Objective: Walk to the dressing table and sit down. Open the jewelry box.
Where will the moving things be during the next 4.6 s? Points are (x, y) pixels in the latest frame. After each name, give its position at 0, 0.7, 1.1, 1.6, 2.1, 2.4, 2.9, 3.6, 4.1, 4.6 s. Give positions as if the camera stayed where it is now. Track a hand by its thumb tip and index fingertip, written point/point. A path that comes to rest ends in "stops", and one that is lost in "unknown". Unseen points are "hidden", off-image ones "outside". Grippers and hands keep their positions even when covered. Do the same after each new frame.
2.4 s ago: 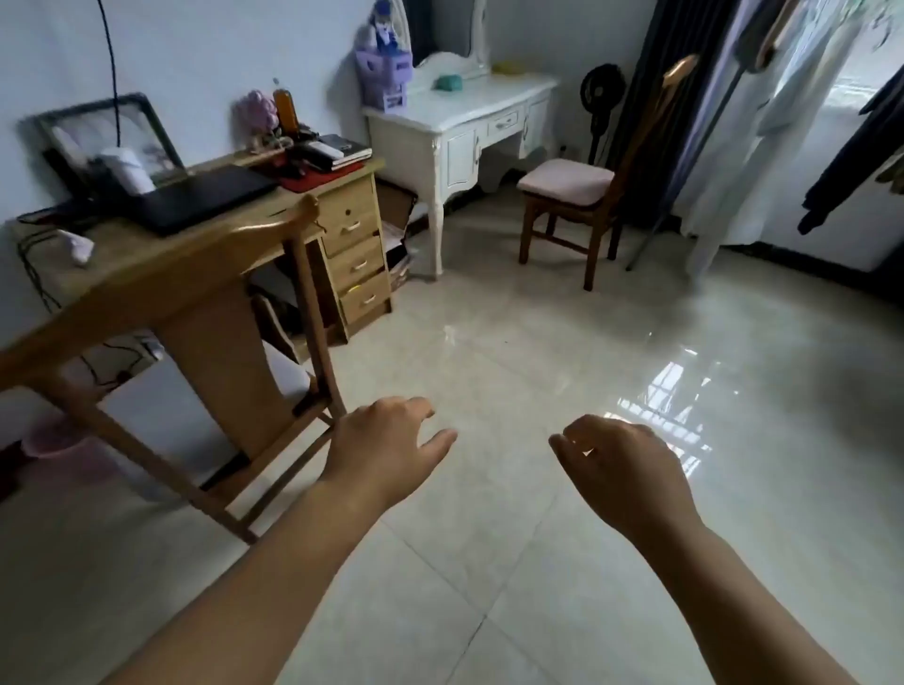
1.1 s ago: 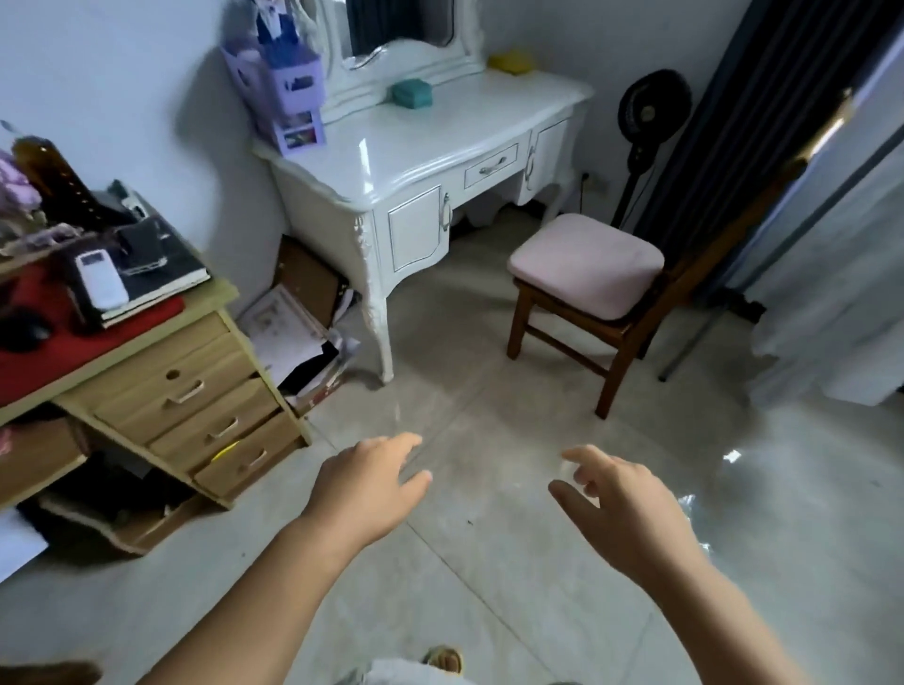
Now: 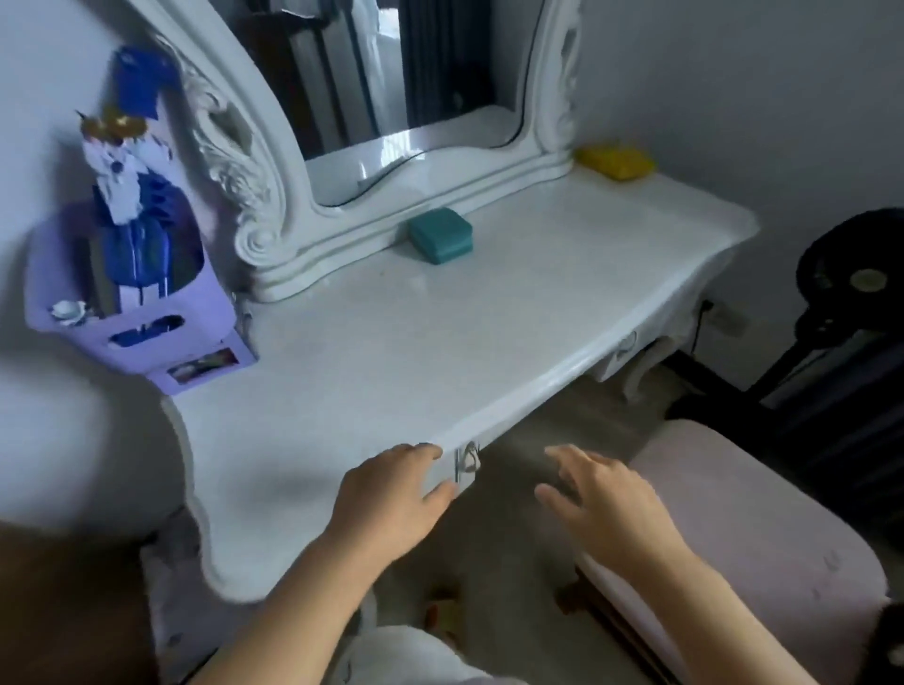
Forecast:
teal jewelry box: (441, 234) (441, 234) (441, 234) (441, 234) (441, 234) (441, 234) (445, 239) (541, 280) stops
left hand: (462, 473)/(449, 435) (484, 289)/(468, 281) (548, 283)/(525, 278) (548, 309)/(530, 302) (564, 309)/(534, 302) (516, 271)/(498, 259) (465, 258)/(434, 211) (560, 298)/(539, 246) (565, 299)/(543, 247) (554, 254)/(526, 247)
right hand: (534, 474)/(540, 432) (512, 278)/(505, 265) (564, 262)/(547, 255) (576, 278)/(570, 279) (584, 286)/(590, 290) (556, 264)/(564, 264) (537, 259)/(536, 262) (547, 249)/(551, 257) (577, 284)/(529, 246) (571, 298)/(532, 235)

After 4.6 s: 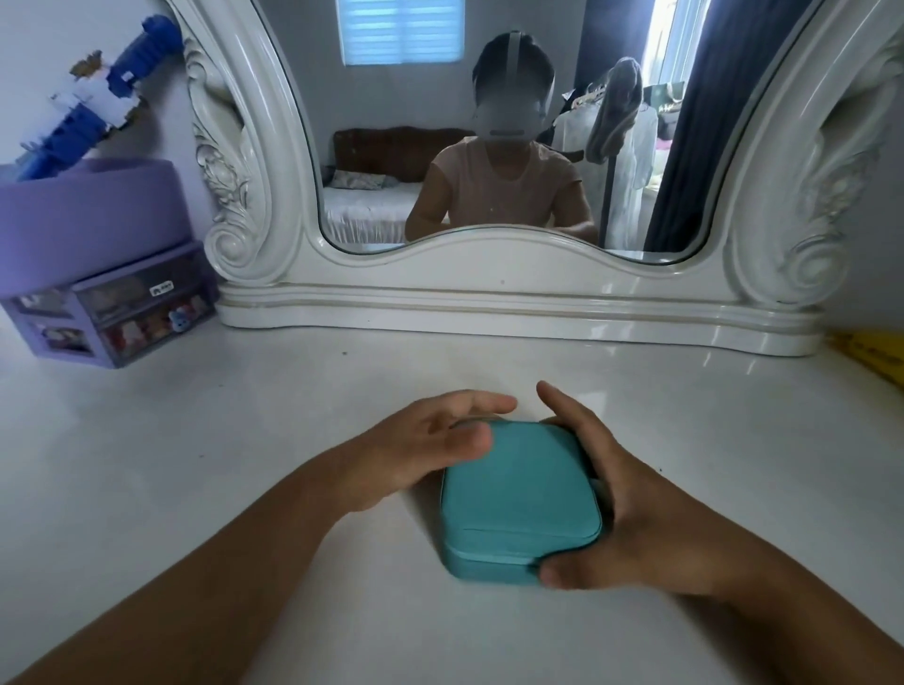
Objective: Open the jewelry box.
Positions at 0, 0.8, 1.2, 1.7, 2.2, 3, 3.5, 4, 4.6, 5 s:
teal jewelry box: (518, 499) (535, 464) (565, 398) (513, 439) (491, 413) (512, 465) (510, 455) (526, 470) (534, 471) (531, 457)
silver chain necklace with charm: hidden hidden hidden hidden hidden hidden hidden hidden (523, 430) (516, 409)
black cord necklace with white pendant: hidden hidden hidden hidden hidden hidden hidden hidden (491, 408) (498, 386)
left hand: (512, 441)/(525, 407) (448, 400)/(467, 380) (502, 428)/(481, 409) (498, 397)/(502, 375) (467, 373)/(468, 372) (498, 444)/(511, 384) (506, 433)/(504, 388) (504, 456)/(509, 394) (515, 548)/(460, 334) (523, 547)/(495, 345)
right hand: (541, 593)/(533, 383) (568, 556)/(568, 348) (542, 468)/(627, 317) (521, 537)/(563, 342) (508, 473)/(552, 468) (607, 409)/(610, 423) (590, 432)/(576, 373) (551, 531)/(550, 374) (640, 377)/(576, 431) (606, 377)/(560, 433)

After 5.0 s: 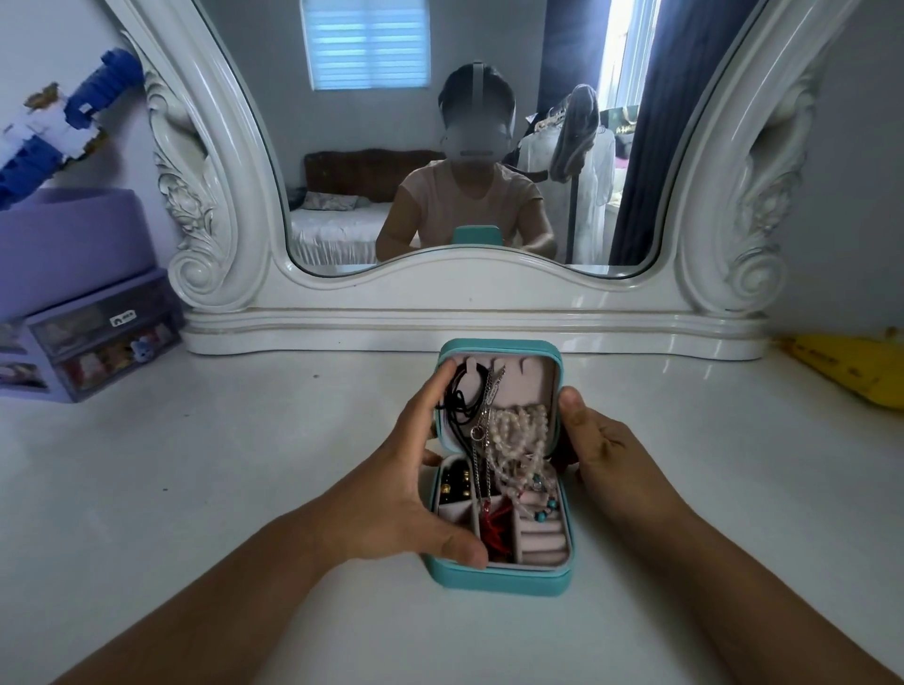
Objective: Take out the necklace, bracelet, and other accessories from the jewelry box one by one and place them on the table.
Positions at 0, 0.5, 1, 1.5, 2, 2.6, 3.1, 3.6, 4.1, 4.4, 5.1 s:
teal jewelry box: (499, 470) (461, 466) (434, 476) (442, 473) (443, 476) (447, 473) (439, 471) (444, 477) stops
silver chain necklace with charm: (483, 424) (439, 407) (414, 410) (412, 406) (411, 417) (427, 380) (492, 357) (560, 403) (612, 434) (636, 426) (636, 419)
white beaded strand: (518, 449) (471, 432) (449, 436) (450, 443) (440, 450) (454, 441) (443, 438) (456, 434) stops
black cord necklace with white pendant: (463, 403) (421, 397) (398, 402) (393, 400) (395, 396) stops
left hand: (493, 560)/(460, 362) (467, 547)/(413, 350) (443, 458)/(404, 349) (395, 399)/(391, 381) (382, 390)/(375, 381) (379, 384)/(384, 352) (390, 367)/(383, 340) (593, 438)/(594, 434) (590, 419)/(641, 423) (681, 442)/(647, 432) (658, 353)/(626, 373)
right hand: (566, 389)/(527, 445) (479, 513)/(492, 399) (467, 556)/(447, 444) (471, 421)/(466, 414) (405, 369)/(421, 397) (432, 328)/(433, 344) (489, 301)/(491, 314) (574, 337)/(561, 347) (639, 415)/(647, 430) (660, 416)/(647, 423) (671, 396)/(657, 409)

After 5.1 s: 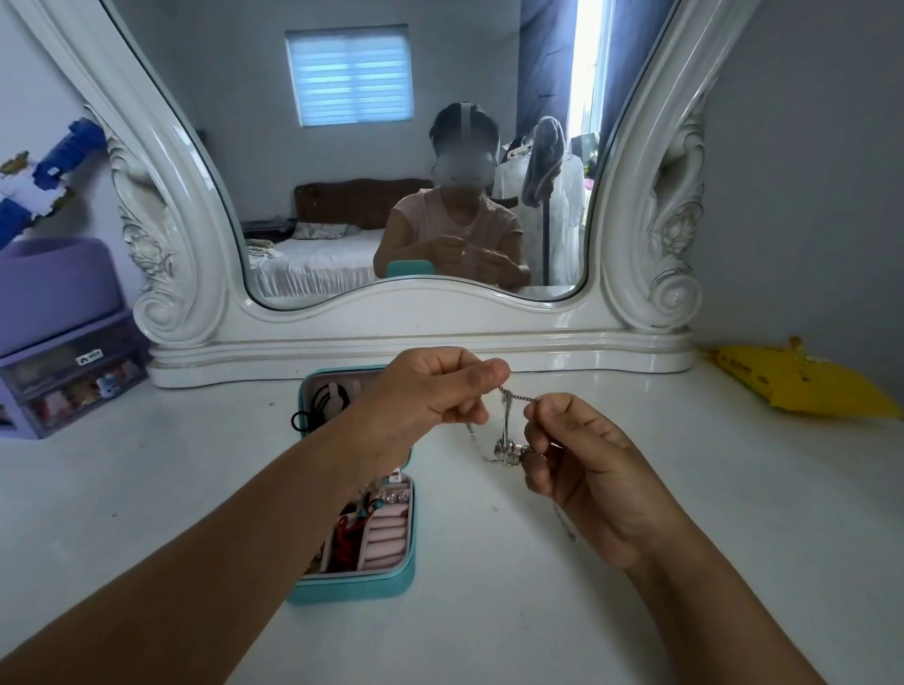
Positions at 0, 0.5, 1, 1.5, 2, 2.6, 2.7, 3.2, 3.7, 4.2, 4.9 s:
teal jewelry box: (360, 501) (360, 501) (360, 501) (360, 501) (360, 501) (360, 501) (360, 501) (360, 501) (359, 486) (359, 485) (323, 495)
silver chain necklace with charm: (508, 431) (495, 427) (489, 432) (470, 502) (472, 498) (479, 466) (470, 507) stops
white beaded strand: (381, 489) (381, 489) (381, 489) (381, 489) (381, 489) (381, 489) (381, 489) (381, 489) (332, 460) (337, 459) (315, 356)
black cord necklace with white pendant: (322, 410) (322, 410) (322, 410) (322, 410) (322, 410) (322, 410) (322, 410) (322, 410) (330, 418) (330, 421) (307, 425)
left hand: (515, 373)/(495, 391) (493, 296)/(488, 325) (479, 284)/(486, 293) (494, 411)/(486, 424) (478, 419)/(486, 416) (489, 535)/(492, 526) (480, 512)/(481, 505) (304, 408)/(298, 415) (327, 445)/(329, 417) (321, 445)/(334, 413) (306, 453)/(316, 405)
right hand: (538, 409)/(529, 422) (533, 425)/(531, 438) (494, 515)/(475, 489) (540, 472)/(533, 493) (548, 471)/(541, 488) (546, 475)/(540, 489) (545, 476)/(540, 493) (497, 483)/(493, 503) (350, 433)/(375, 457) (349, 435)/(386, 472) (341, 288)/(335, 294)

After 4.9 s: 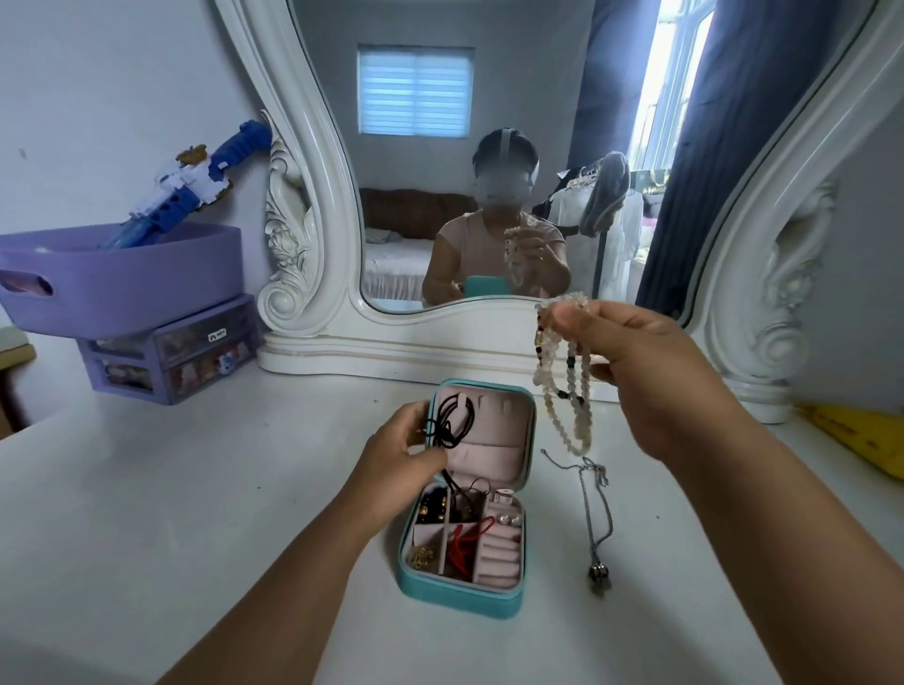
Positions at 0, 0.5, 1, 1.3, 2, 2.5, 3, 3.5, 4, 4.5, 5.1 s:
white beaded strand: (564, 374) (652, 425) (720, 482) (738, 532) (681, 515) (666, 543) stops
black cord necklace with white pendant: (449, 428) (461, 429) (461, 429) (461, 429) (461, 429) (461, 429) (461, 429) (450, 431) (444, 428) (449, 423) (540, 360)
left hand: (443, 454)/(455, 410) (654, 470)/(660, 441) (661, 421)/(677, 449) (669, 431)/(677, 464) (710, 589)/(728, 579) (666, 521)/(706, 517) (469, 411)/(477, 407) (430, 403)/(454, 426) (445, 445)/(455, 419) (441, 464)/(463, 438) (437, 463)/(460, 452)
right hand: (551, 312)/(538, 316) (659, 371)/(620, 393) (773, 407)/(743, 428) (785, 414)/(772, 432) (665, 455)/(649, 434) (711, 442)/(698, 432) (586, 431)/(585, 436) (468, 430)/(463, 441) (445, 420)/(448, 432) (455, 396)/(461, 400) (550, 260)/(539, 258)

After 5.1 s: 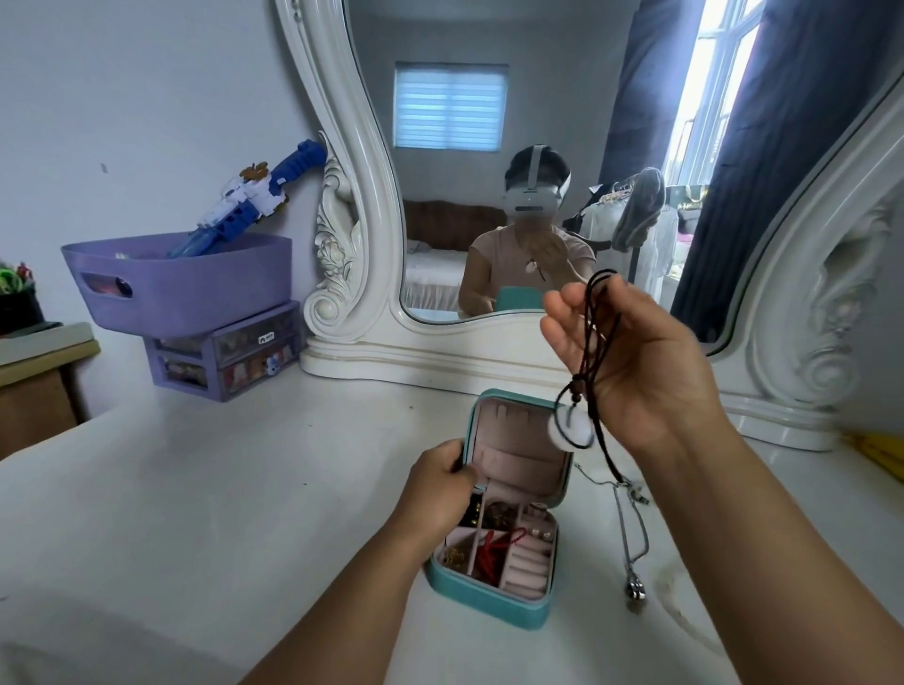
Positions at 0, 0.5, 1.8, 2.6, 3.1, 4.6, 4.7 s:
black cord necklace with white pendant: (588, 376) (635, 415) (769, 481) (793, 551) (783, 554) stops
left hand: (474, 470)/(496, 461) (636, 475)/(615, 418) (696, 441)/(734, 441) (840, 623)/(833, 605) (773, 551)/(773, 544) (466, 439)/(439, 410) (504, 451)/(496, 437)
right hand: (598, 280)/(588, 278) (642, 326)/(633, 329) (765, 435)/(762, 463) (780, 466)/(757, 447) (817, 486)/(805, 478) (543, 534)/(538, 517) (547, 535)/(545, 523)

